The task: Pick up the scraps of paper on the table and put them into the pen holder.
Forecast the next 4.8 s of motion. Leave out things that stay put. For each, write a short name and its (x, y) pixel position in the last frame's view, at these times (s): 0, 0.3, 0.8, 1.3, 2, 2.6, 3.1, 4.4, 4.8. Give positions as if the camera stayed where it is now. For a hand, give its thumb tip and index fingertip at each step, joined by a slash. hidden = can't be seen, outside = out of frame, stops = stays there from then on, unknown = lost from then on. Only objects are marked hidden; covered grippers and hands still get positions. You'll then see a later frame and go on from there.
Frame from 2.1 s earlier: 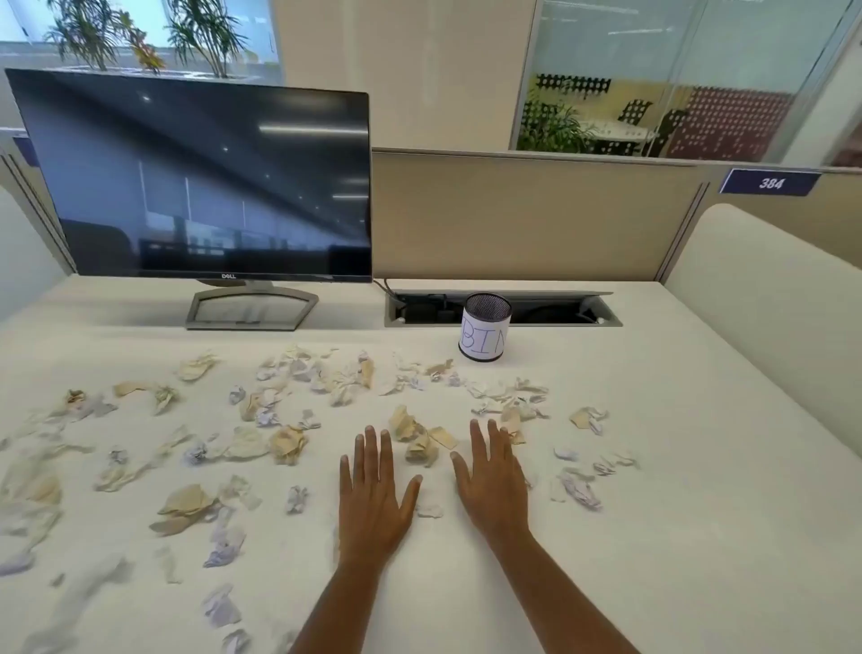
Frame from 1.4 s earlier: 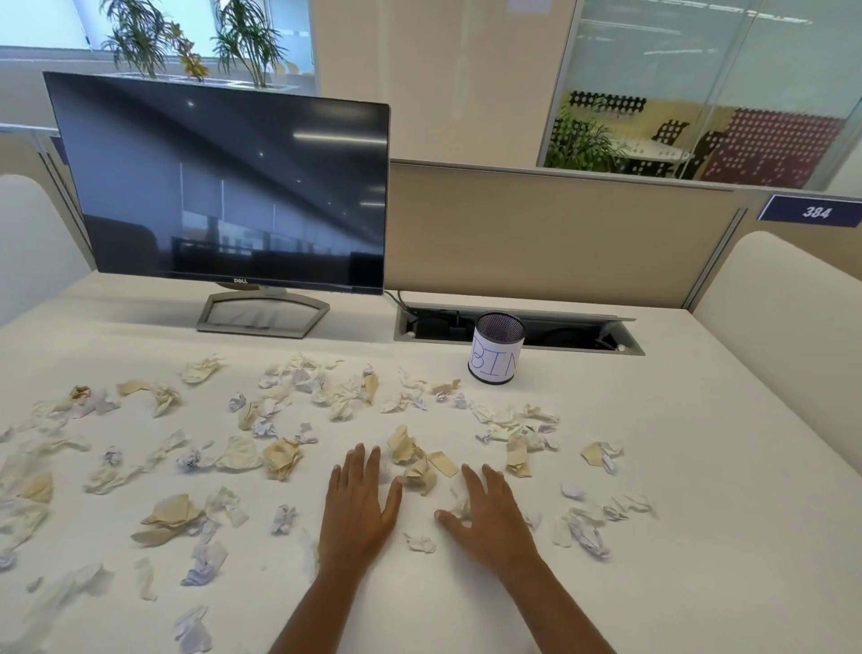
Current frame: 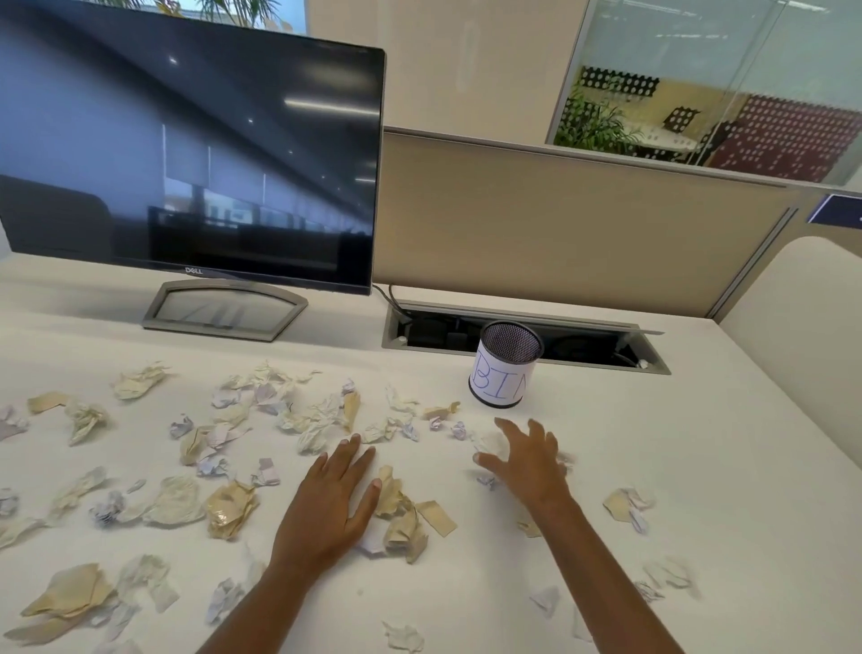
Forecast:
bunch of white paper scraps: (501, 457) (484, 456) (531, 312) hidden hidden hidden hidden hidden hidden
bunch of small tan and white scraps: (439, 418) (439, 418) (439, 418) (439, 418) (426, 416) (499, 336) hidden hidden hidden
folded tan paper scrap: (529, 526) (529, 526) (529, 526) (529, 526) (529, 526) (529, 526) (529, 526) (529, 526) (549, 492)
off-white paper scrap: hidden hidden (492, 499) (492, 499) (492, 499) (492, 499) (492, 499) (492, 499) (510, 503)
left hand: (376, 478)/(373, 435) (375, 477)/(373, 436) (377, 478)/(375, 435) (377, 478)/(376, 433) (378, 477)/(374, 432) (378, 476)/(375, 432) (379, 478)/(374, 433) (404, 468)/(397, 441) (523, 534)/(519, 448)
right hand: (477, 452)/(495, 417) (499, 455)/(485, 444) (522, 318)/(518, 306) (447, 393)/(448, 372) (446, 413)/(431, 407) (511, 345)/(503, 334) (426, 391)/(420, 379) (527, 483)/(532, 455) (514, 502)/(510, 458)

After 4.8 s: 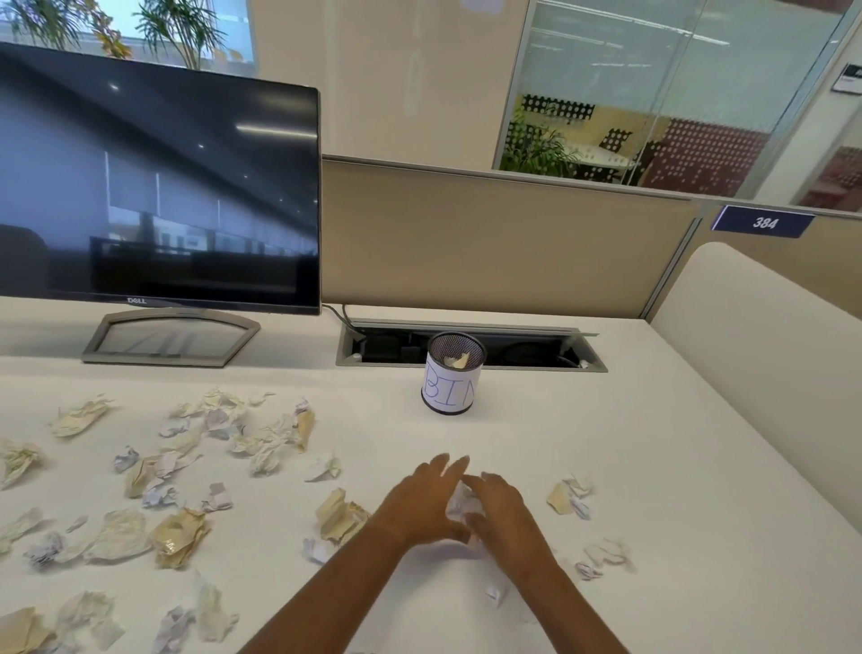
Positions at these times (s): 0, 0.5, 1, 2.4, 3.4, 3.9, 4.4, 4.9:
folded tan paper scrap: (493, 481) (511, 446) (460, 348) hidden hidden hidden hidden hidden
off-white paper scrap: (461, 503) (455, 491) (440, 384) hidden hidden hidden hidden hidden
wad of white paper scraps: (556, 600) (556, 600) hidden (548, 587) (470, 348) (468, 354) hidden hidden
bunch of white and cream scraps: (571, 496) (571, 496) (571, 496) (571, 496) (571, 496) (571, 496) (571, 496) (554, 506)
crumpled bluish-white scraps: hidden hidden hidden hidden (558, 568) (558, 568) (558, 568) (534, 557)
left hand: (473, 531)/(468, 450) (448, 491)/(458, 493) (444, 376)/(447, 380) (564, 612)/(562, 541) (459, 353)/(463, 353) (458, 348)/(451, 351) (498, 384)/(512, 366) (534, 498)/(556, 491)
right hand: (465, 501)/(460, 461) (510, 445)/(495, 435) (460, 351)/(452, 325) (578, 502)/(559, 484) (590, 491)/(561, 485) (582, 488)/(558, 486) (595, 489)/(573, 480) (537, 527)/(567, 490)

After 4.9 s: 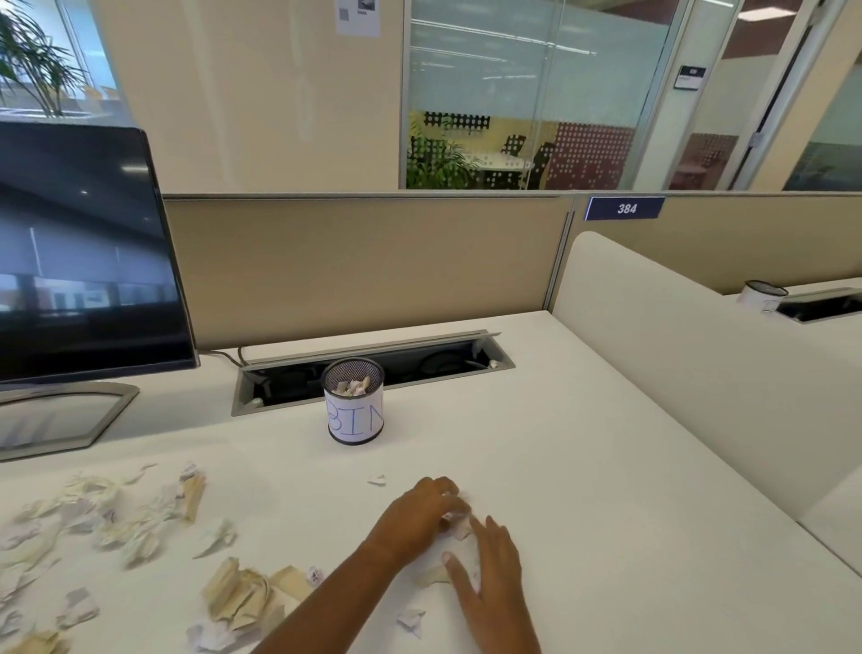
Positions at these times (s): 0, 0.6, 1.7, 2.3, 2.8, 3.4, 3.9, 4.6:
bunch of white and cream scraps: (459, 519) hidden (349, 373) hidden hidden hidden hidden hidden
crumpled bluish-white scraps: (451, 575) (422, 569) (360, 355) hidden hidden hidden hidden hidden
tiny white paper scrap: (377, 480) (377, 480) (377, 480) (377, 480) hidden hidden (320, 450) hidden
tan strip with white scraps: (435, 576) (435, 576) (435, 576) (435, 576) (435, 576) (379, 608) (380, 618) (377, 602)
left hand: (449, 513)/(470, 500) (397, 506)/(405, 504) (325, 366)/(340, 342) (367, 467)/(382, 435) (353, 545)/(374, 512) (330, 552)/(350, 544) (310, 450)/(320, 453) (323, 400)/(331, 364)
right hand: (449, 543)/(476, 498) outside/(407, 621) (365, 346)/(357, 353) (403, 485)/(415, 468) outside (395, 594)/(383, 578) (377, 600)/(379, 586) (377, 595)/(371, 603)

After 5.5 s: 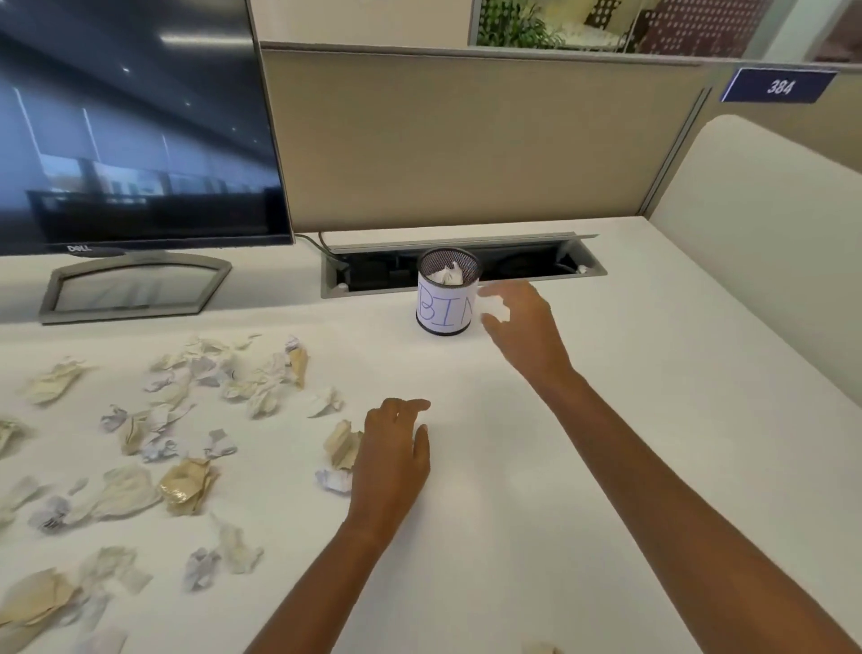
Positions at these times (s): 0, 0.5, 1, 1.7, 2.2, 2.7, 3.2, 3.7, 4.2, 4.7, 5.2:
small crumpled tan scrap: (541, 649) (541, 649) (547, 600) hidden hidden hidden hidden hidden hidden hidden hidden
bunch of crumpled tan paper: (343, 446) (343, 446) (343, 446) (374, 455) (395, 437) (475, 336) (500, 289) (441, 266) (440, 275) (432, 275) (438, 280)
small crumpled white scrap: hidden (389, 571) (389, 571) (339, 489) (355, 451) (447, 269) (456, 267) hidden hidden hidden hidden
left hand: (418, 421)/(426, 396) (467, 515)/(476, 495) (380, 550)/(365, 502) (352, 475)/(348, 467) (351, 457)/(354, 467) (432, 288)/(433, 291) (452, 263)/(459, 238) (407, 332)/(390, 297) (398, 357)/(377, 324) stops
right hand: (489, 314)/(481, 290) (545, 565)/(534, 536) (542, 606)/(504, 592) (372, 471)/(391, 440) (387, 446)/(393, 416) (462, 355)/(469, 336) (483, 304)/(489, 288) (449, 266)/(445, 243) (410, 305)/(438, 276) (419, 284)/(447, 289) (419, 282)/(438, 271)

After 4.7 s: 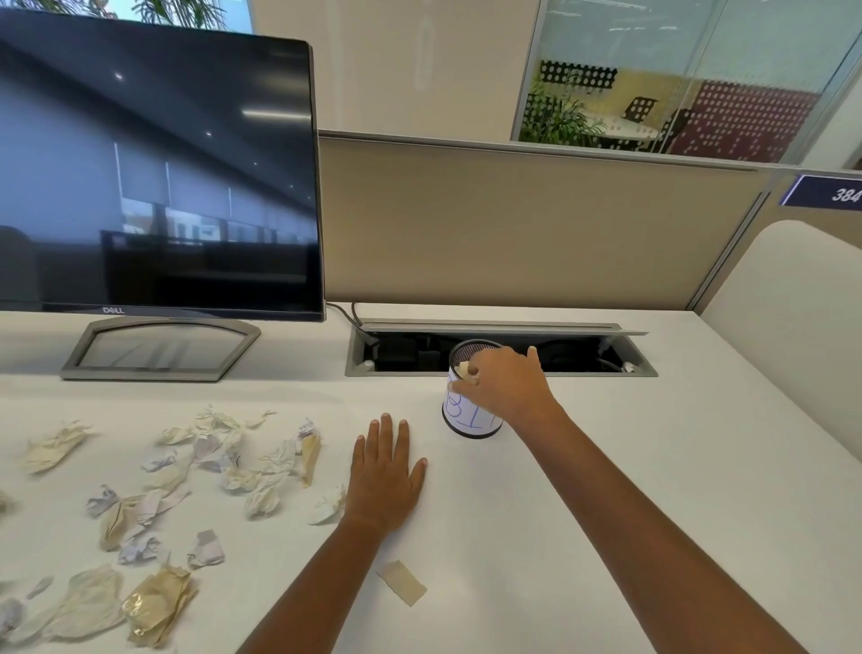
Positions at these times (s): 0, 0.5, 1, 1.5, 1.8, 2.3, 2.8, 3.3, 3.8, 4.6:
bunch of crumpled tan paper: (465, 368) (470, 374) (484, 376) stops
crumpled lavender-white scrap: outside outside outside outside outside (351, 610) stops
bunch of cream paper scraps: (259, 485) (259, 485) (259, 485) (259, 485) (259, 485) (259, 485) (262, 472) (280, 494) (320, 521) (385, 446)
bunch of tan and white scraps: (308, 453) (308, 453) (308, 453) (308, 453) (308, 453) (308, 453) (287, 450) (381, 520) (421, 498) (490, 460)
left hand: (419, 454)/(399, 412) (418, 455)/(401, 412) (380, 491)/(392, 448) (200, 651)/(239, 568) outside/(216, 592) (267, 496)/(231, 428) (263, 491)/(269, 465) (259, 504)/(283, 478) (326, 538)/(308, 488) (386, 453)/(381, 470)
right hand: (449, 378)/(479, 386) (450, 377)/(471, 364) (409, 544)/(443, 500) outside/(304, 618) (350, 634)/(337, 617) (366, 525)/(351, 480) (288, 457)/(272, 423) (383, 479)/(369, 476) (324, 620)/(368, 535) (499, 449)/(488, 439)

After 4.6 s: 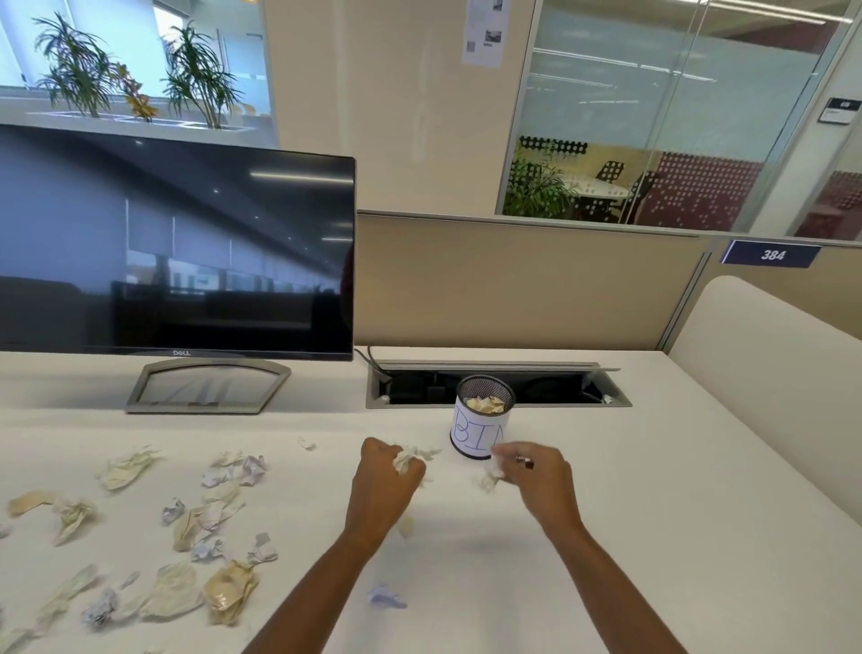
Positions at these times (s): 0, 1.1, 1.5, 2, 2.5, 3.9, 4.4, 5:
crumpled lavender-white scrap: (387, 597) (387, 597) (387, 597) (387, 597) (387, 597) (387, 597) (387, 597) (369, 562)
bunch of cream paper scraps: (411, 457) (484, 402) hidden hidden hidden hidden hidden hidden
bunch of tan and white scraps: (494, 471) (498, 390) hidden hidden hidden hidden hidden hidden
left hand: (412, 463)/(409, 476) (486, 394)/(480, 373) (490, 407)/(496, 371) (468, 386)/(476, 382) (485, 423)/(473, 409) (435, 424)/(455, 378) (344, 541)/(364, 506) (265, 476)/(261, 447)
right hand: (501, 459)/(492, 452) (497, 397)/(479, 373) (490, 420)/(482, 399) (480, 430)/(472, 412) (496, 423)/(488, 398) (491, 408)/(478, 391) (364, 570)/(377, 517) (379, 546)/(363, 540)

